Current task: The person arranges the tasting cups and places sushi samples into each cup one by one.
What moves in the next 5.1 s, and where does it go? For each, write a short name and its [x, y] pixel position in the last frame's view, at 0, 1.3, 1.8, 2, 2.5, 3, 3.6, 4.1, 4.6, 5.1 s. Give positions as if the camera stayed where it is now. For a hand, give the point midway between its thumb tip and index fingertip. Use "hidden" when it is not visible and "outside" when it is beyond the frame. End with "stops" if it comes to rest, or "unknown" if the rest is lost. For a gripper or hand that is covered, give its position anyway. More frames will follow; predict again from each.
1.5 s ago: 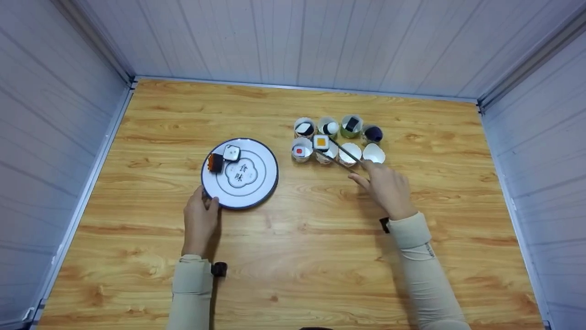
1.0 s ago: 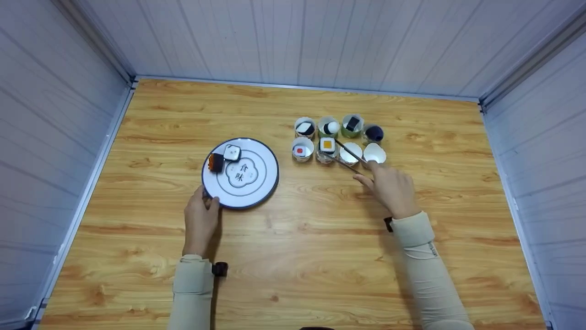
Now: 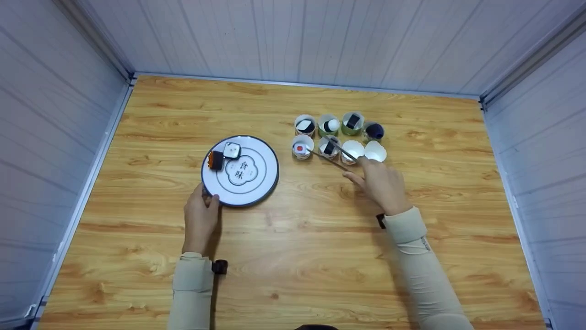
metal tongs: [336, 155] [256, 159] [269, 157] [278, 157] [320, 151] [368, 156] [377, 164] [377, 165] [365, 160] [320, 157]
sushi roll with green center: [232, 150] [232, 150] [244, 146] [254, 147] [295, 137] [342, 138] [353, 150] stops
right hand: [348, 171] [269, 166] [283, 164] [293, 164] [335, 164] [379, 167] [388, 178] [387, 178] [374, 173] [331, 167]

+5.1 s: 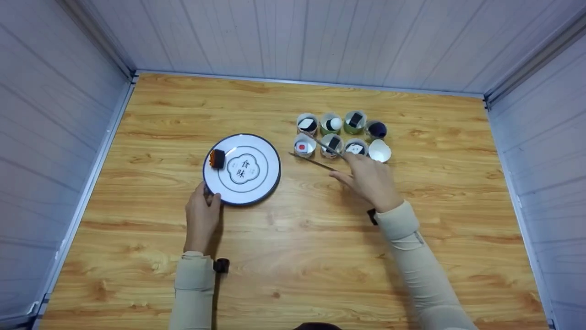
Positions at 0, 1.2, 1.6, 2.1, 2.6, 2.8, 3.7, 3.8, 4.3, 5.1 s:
metal tongs: [322, 156] [242, 163] [242, 163] [258, 161] [289, 161] [307, 162] [396, 165] [399, 167] [401, 168] [393, 163]
orange roe sushi: [217, 159] [217, 159] [217, 158] [234, 155] [264, 152] [281, 150] [373, 145] [378, 147] [381, 151] [376, 154]
right hand: [334, 166] [255, 169] [255, 168] [272, 167] [300, 166] [318, 167] [404, 180] [408, 182] [410, 185] [402, 181]

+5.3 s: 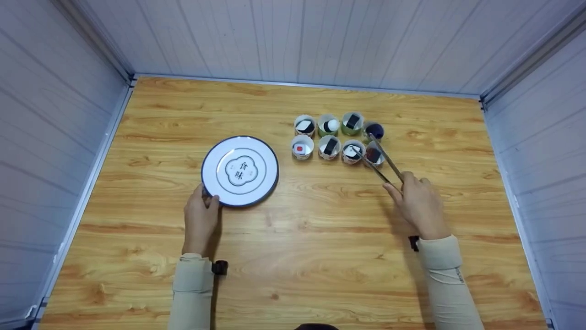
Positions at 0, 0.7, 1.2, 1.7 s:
metal tongs: [381, 164] [325, 169] [280, 176] [269, 180]
right hand: [389, 181] [337, 181] [297, 186] [286, 190]

